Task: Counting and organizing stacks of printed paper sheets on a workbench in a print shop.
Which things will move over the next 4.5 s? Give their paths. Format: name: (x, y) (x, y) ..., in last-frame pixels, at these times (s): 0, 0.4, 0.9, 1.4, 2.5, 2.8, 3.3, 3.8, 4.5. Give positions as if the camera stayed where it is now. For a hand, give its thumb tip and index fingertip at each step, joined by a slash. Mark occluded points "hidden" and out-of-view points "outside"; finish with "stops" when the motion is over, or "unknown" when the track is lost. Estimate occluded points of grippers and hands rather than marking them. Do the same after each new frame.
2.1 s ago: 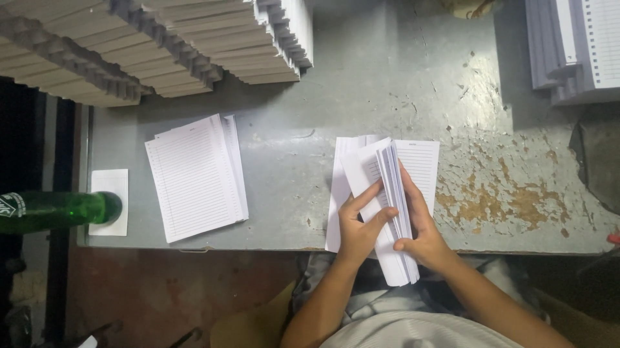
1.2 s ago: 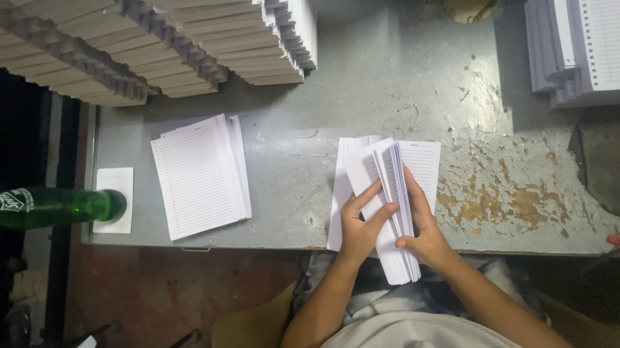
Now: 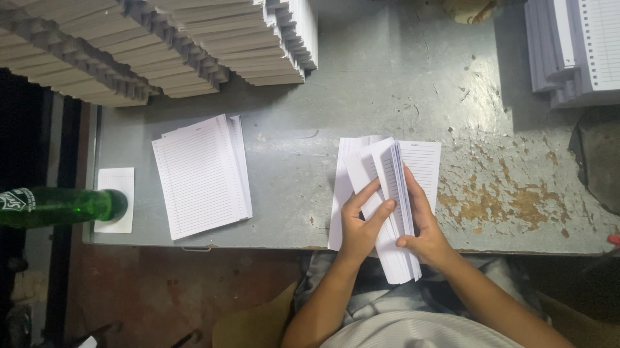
left hand: (394, 202)/(387, 175) (395, 204)/(385, 172) (401, 210)/(390, 176) (402, 208)/(385, 173) (395, 203)/(379, 171) (393, 200)/(390, 175) (404, 209)/(387, 172) stops

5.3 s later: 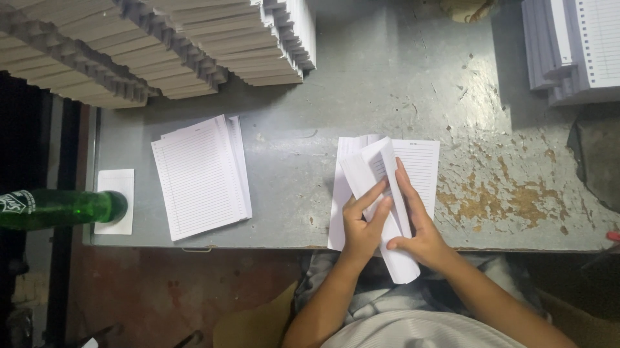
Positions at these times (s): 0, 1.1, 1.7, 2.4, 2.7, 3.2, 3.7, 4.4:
left hand: (391, 199)/(388, 177) (391, 200)/(377, 169) (404, 205)/(388, 177) (394, 200)/(368, 164) (402, 206)/(386, 178) (406, 206)/(386, 176) (392, 197)/(391, 179) (406, 205)/(388, 177)
right hand: (385, 252)/(398, 168) (388, 248)/(401, 168) (388, 250)/(400, 169) (390, 248)/(402, 167) (386, 249)/(396, 169) (398, 250)/(399, 168) (393, 250)/(398, 168) (401, 248)/(399, 168)

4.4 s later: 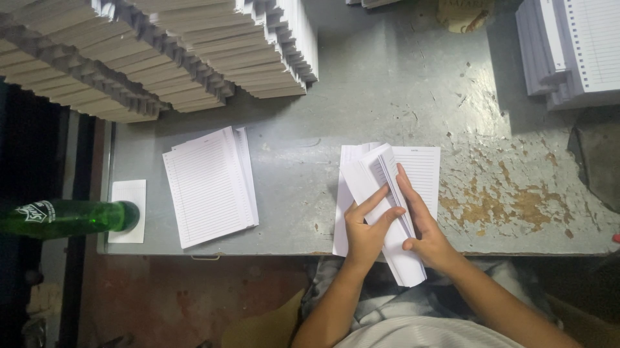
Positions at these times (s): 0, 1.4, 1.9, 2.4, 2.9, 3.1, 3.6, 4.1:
stack of lined paper sheets: (387, 206) (387, 206) (383, 210) (394, 211) (413, 221) (416, 222) (454, 227) (558, 200)
left hand: (407, 209)/(388, 183) (404, 209)/(384, 180) (394, 206)/(360, 167) (369, 211)/(340, 173) (335, 254)/(348, 243) (356, 291)/(329, 240) (401, 259)/(394, 233) (485, 213)/(483, 194)
right hand: (402, 251)/(400, 173) (403, 249)/(397, 173) (397, 244)/(399, 175) (405, 242)/(407, 198) (439, 250)/(432, 222) (430, 271)/(432, 238) (524, 262)/(531, 248) (610, 232)/(619, 232)

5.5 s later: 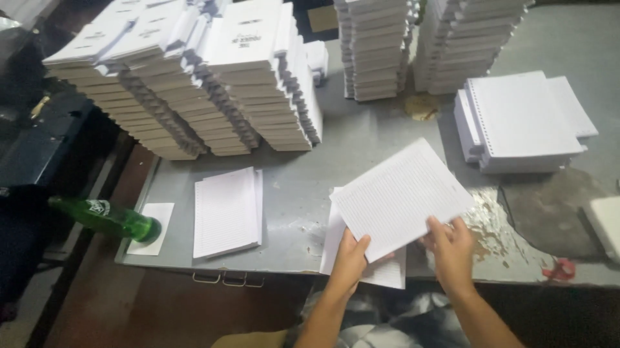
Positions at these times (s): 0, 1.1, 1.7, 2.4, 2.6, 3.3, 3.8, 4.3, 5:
stack of lined paper sheets: (402, 199) (375, 145) stops
stack of lined paper sheets: (373, 263) (373, 263) (372, 267) (371, 290) (376, 268) (371, 271) (370, 244) (360, 235) (350, 214)
left hand: (371, 235)/(367, 214) (326, 245)/(332, 230) (356, 271)/(358, 244) (346, 292)/(345, 284) (346, 282)/(340, 293) (350, 275)/(339, 262) (352, 225)/(344, 209) (357, 222)/(366, 218) (352, 225)/(357, 213)
right hand: (430, 221)/(431, 211) (411, 244)/(416, 282) (393, 292)/(392, 289) (390, 292)/(397, 286) (393, 287)/(405, 296) (393, 276)/(396, 271) (384, 244)/(395, 239) (386, 230)/(377, 215) (355, 261)/(378, 215)

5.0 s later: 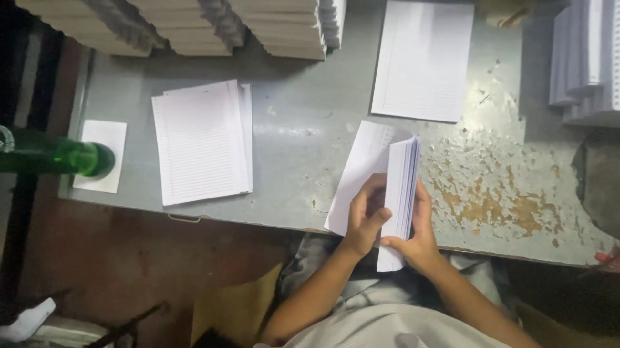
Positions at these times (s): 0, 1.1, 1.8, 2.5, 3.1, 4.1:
left hand: (393, 208)/(396, 182) (383, 199)/(364, 161) (393, 206)/(404, 176) (388, 207)/(400, 171) (380, 197)/(365, 162) (394, 206)/(397, 168)

